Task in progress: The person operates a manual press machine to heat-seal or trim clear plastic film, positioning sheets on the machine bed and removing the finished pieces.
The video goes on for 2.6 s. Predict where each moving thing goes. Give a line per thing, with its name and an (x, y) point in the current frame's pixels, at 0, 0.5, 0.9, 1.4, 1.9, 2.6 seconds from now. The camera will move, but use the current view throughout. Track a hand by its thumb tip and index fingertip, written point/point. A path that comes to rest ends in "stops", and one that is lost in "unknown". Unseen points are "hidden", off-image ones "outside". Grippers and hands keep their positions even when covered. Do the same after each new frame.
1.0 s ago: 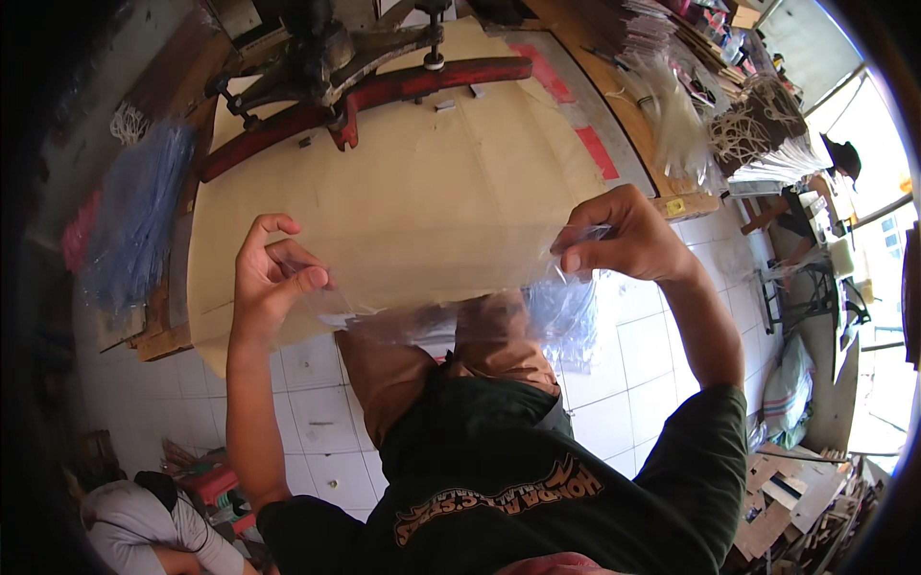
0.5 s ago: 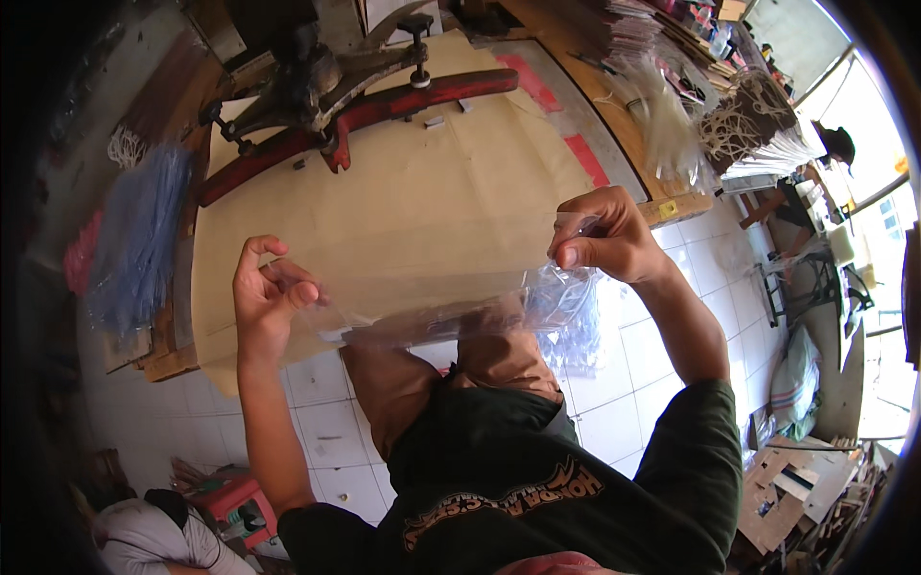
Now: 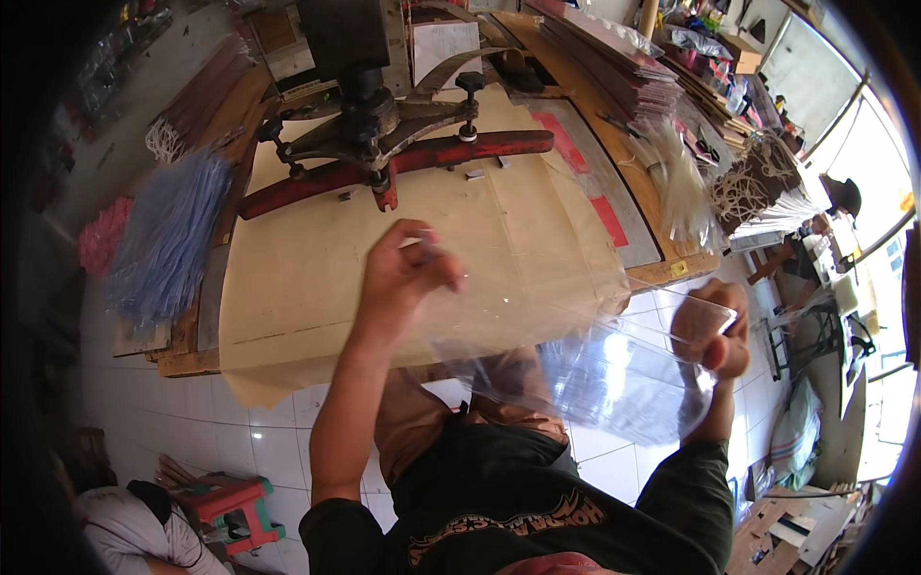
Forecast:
clear plastic film sheet: (568, 342) (670, 402) (668, 381) (478, 293) (435, 286) (439, 307)
left hand: (455, 265)/(433, 235) (694, 287)/(680, 242) (672, 448)/(707, 307) (399, 243)/(390, 210) (309, 240)/(310, 225) (300, 248)/(309, 243)
right hand: (721, 356)/(697, 343) (793, 401)/(798, 396) (691, 317)/(686, 314) (472, 290)/(473, 212) (545, 202)/(529, 191) (549, 198)/(558, 194)

